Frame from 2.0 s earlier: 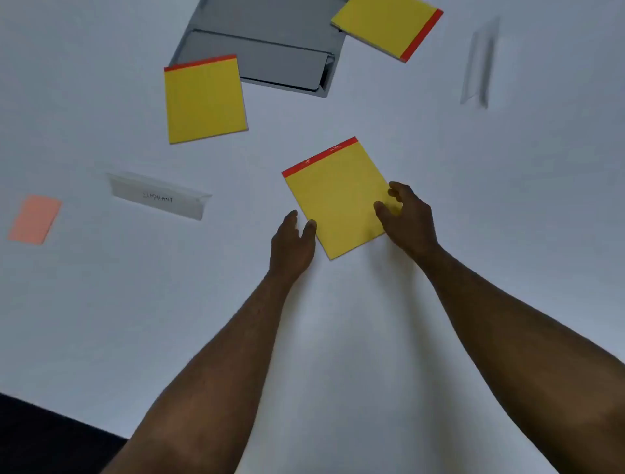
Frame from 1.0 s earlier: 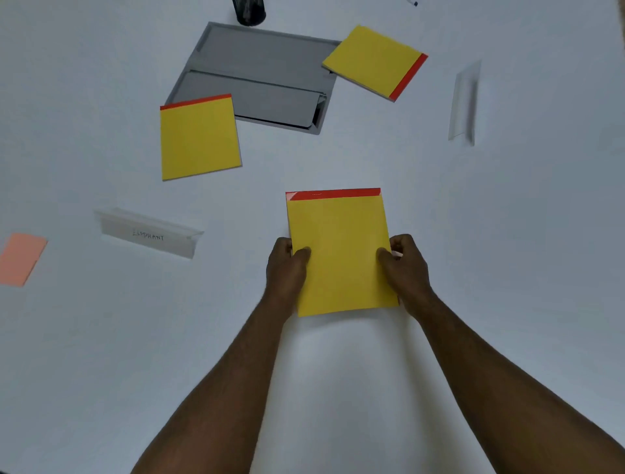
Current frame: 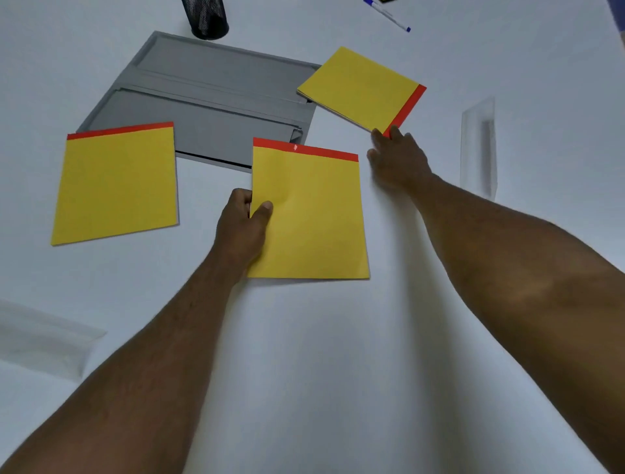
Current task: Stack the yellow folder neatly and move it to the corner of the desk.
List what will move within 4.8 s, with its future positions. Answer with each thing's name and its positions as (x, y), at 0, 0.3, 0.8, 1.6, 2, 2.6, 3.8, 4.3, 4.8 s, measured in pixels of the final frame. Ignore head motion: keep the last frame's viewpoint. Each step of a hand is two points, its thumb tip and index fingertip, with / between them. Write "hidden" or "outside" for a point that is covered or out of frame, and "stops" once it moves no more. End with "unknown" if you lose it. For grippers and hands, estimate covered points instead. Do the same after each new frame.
yellow notepad with red binding: (309, 211) (308, 219) (294, 215) (275, 392) outside outside outside outside outside
yellow notepad with red binding: (362, 91) (366, 90) (362, 94) (425, 344) outside outside hidden hidden hidden
left hand: (264, 198)/(258, 200) (266, 210)/(260, 211) (252, 215)/(248, 212) (218, 394)/(219, 387) outside outside outside outside outside
right hand: (374, 152)/(378, 132) (379, 144)/(383, 141) (382, 130)/(389, 124) (405, 322)/(397, 294) outside outside unknown

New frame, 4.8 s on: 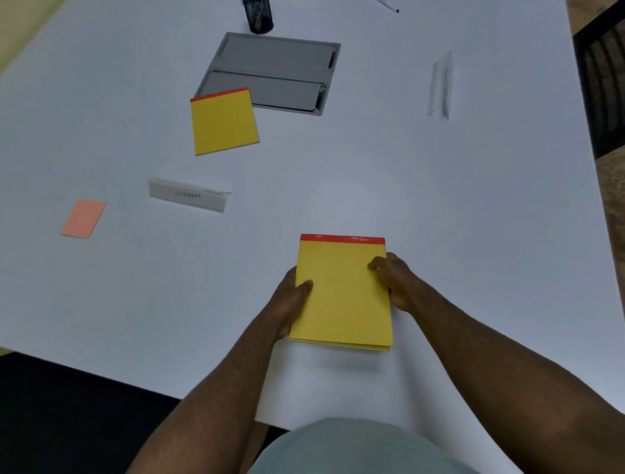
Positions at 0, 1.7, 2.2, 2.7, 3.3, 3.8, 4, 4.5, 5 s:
yellow notepad with red binding: (342, 296) (330, 187) (338, 202) (373, 217) (371, 223) hidden hidden hidden hidden
yellow notepad with red binding: (342, 289) (330, 184) (338, 200) (374, 214) (372, 218) (340, 251) (338, 252) hidden hidden
yellow notepad with red binding: (225, 121) hidden (243, 109) (326, 78) (355, 222) (341, 263) (343, 264) (346, 288) (257, 292)
right hand: (370, 265)/(367, 261) (353, 178)/(358, 176) (361, 193)/(368, 192) (401, 210)/(409, 206) (397, 218)/(394, 211) (380, 242)/(375, 234) (389, 263)/(384, 244) (388, 293)/(384, 275) (305, 272)/(292, 249)

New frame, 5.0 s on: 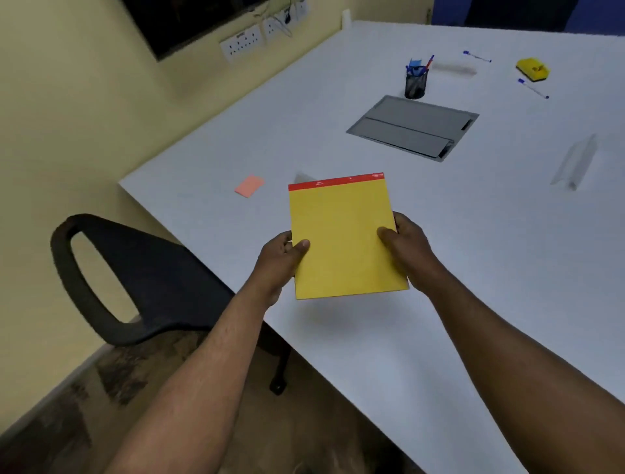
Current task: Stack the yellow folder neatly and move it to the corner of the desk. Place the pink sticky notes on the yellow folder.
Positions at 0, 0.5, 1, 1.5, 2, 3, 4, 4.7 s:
yellow notepad with red binding: (346, 236) (122, 236) outside (12, 190) (65, 176) (165, 160) (176, 156) (172, 153)
left hand: (305, 241)/(306, 235) (44, 246)/(53, 249) outside outside (33, 171)/(30, 173) (154, 149)/(151, 148) (169, 150)/(170, 138) (175, 192)/(193, 179)
right hand: (384, 229)/(380, 214) (145, 222)/(147, 210) outside (5, 153)/(14, 144) (76, 162)/(91, 160) (165, 157)/(175, 156) (181, 158)/(198, 156) (229, 183)/(242, 185)

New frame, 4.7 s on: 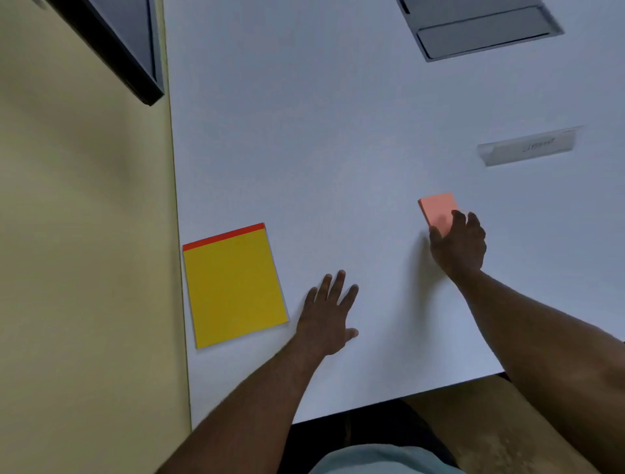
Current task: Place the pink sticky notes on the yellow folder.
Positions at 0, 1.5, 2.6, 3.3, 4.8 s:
pink sticky note pad: (441, 214) (280, 280) (259, 273) (241, 279) (274, 320)
left hand: (356, 328)/(354, 282) (305, 375)/(300, 339) (284, 389)/(275, 353) (285, 385)/(275, 354) outside
right hand: (435, 233)/(459, 219) (291, 281)/(295, 266) (277, 241)/(261, 239) (254, 291)/(267, 253) outside

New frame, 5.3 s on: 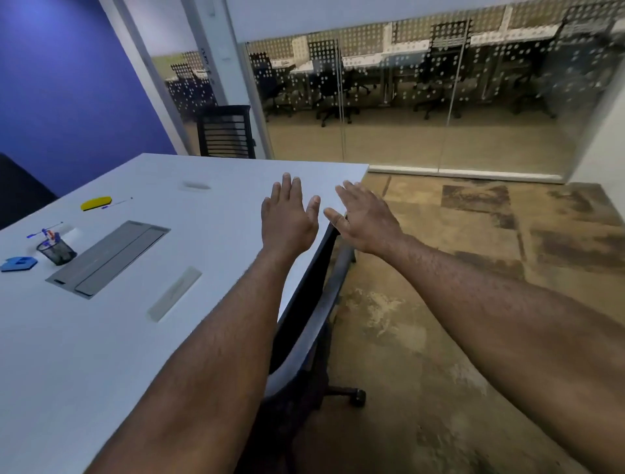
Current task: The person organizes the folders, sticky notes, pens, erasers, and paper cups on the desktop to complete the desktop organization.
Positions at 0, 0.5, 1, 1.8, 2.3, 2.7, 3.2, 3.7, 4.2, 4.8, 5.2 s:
left hand: (312, 198)/(293, 179) (398, 154)/(380, 143) (435, 120)/(422, 114) (411, 107)/(398, 107) (382, 95)/(371, 96) (351, 95)/(341, 98) (303, 99)/(293, 103) (257, 101)/(249, 104) (218, 106)/(210, 110) (168, 119)/(161, 124) (133, 127)/(126, 133)
right hand: (327, 209)/(339, 185) (417, 162)/(428, 146) (447, 122)/(456, 114) (421, 105)/(422, 102) (391, 90)/(391, 87) (359, 88)/(357, 86) (309, 95)/(305, 93) (263, 100)/(258, 100) (223, 105)/(217, 107) (174, 115)/(168, 117) (135, 123)/(127, 124)

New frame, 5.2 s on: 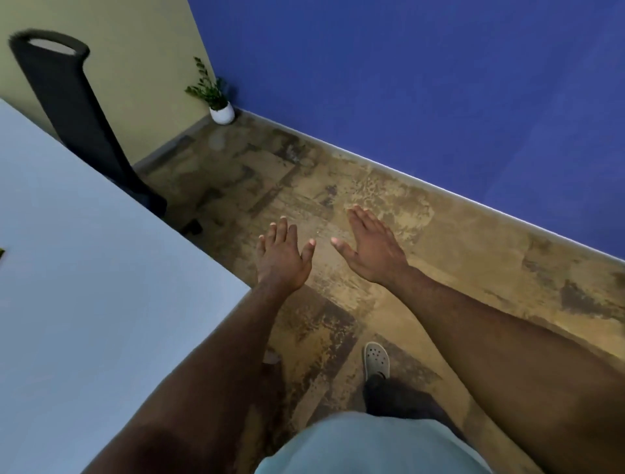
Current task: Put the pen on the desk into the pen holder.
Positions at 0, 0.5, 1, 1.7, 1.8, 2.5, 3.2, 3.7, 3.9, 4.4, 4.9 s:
left hand: (311, 240)/(291, 224) (259, 161)/(240, 162) (137, 151)/(124, 162) outside outside outside outside outside outside outside outside
right hand: (335, 238)/(351, 208) (274, 152)/(274, 136) (150, 139)/(144, 133) (18, 191)/(17, 194) (10, 196)/(15, 200) outside outside outside outside outside outside

